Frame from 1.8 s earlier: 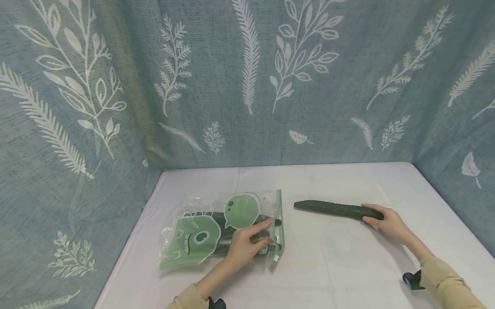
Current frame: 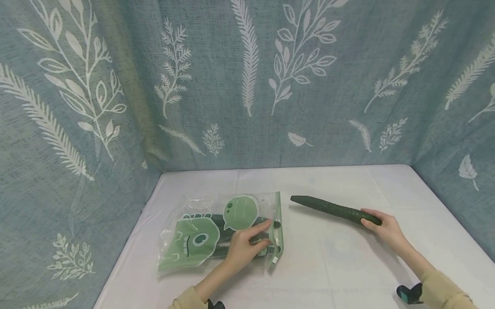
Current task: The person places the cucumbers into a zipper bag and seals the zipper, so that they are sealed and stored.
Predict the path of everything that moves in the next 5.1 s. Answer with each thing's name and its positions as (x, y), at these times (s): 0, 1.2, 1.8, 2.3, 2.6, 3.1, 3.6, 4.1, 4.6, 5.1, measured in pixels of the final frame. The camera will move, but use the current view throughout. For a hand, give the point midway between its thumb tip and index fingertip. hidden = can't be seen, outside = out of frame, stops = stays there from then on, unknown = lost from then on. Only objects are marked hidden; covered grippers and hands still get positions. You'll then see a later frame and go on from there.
dark green cucumber: (336, 209) (320, 220) (305, 218) (294, 217) (287, 217) (278, 216) (266, 215) (254, 214) (245, 212) (238, 210)
right hand: (347, 212) (331, 219) (319, 217) (308, 216) (301, 215) (293, 215) (281, 213) (269, 212) (261, 211) (255, 207)

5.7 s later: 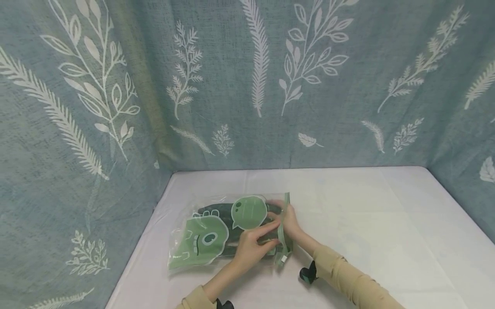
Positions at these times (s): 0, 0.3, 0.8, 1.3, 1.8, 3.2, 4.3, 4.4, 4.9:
clear zipper bag with green cartoon print: (231, 233) (231, 234) (232, 234) (233, 232) (235, 232) (234, 233) (287, 197) stops
left hand: (269, 229) (269, 231) (270, 230) (273, 228) (277, 230) (279, 259) (223, 151) (225, 151) (234, 142)
right hand: (256, 204) (252, 205) (254, 206) (261, 207) (281, 201) (275, 198) (337, 166) (339, 165) (270, 141)

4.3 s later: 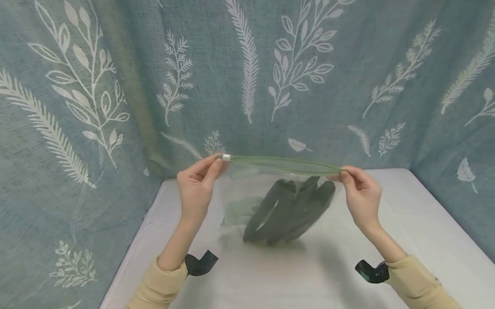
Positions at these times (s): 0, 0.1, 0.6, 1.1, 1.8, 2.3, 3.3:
clear zipper bag with green cartoon print: (277, 201) (279, 200) (281, 201) (285, 202) (278, 195) (274, 194) (290, 237)
left hand: (214, 157) (216, 156) (225, 148) (231, 147) (220, 139) (214, 141) (216, 165)
right hand: (324, 170) (327, 169) (259, 146) (231, 145) (270, 152) (320, 157) (333, 173)

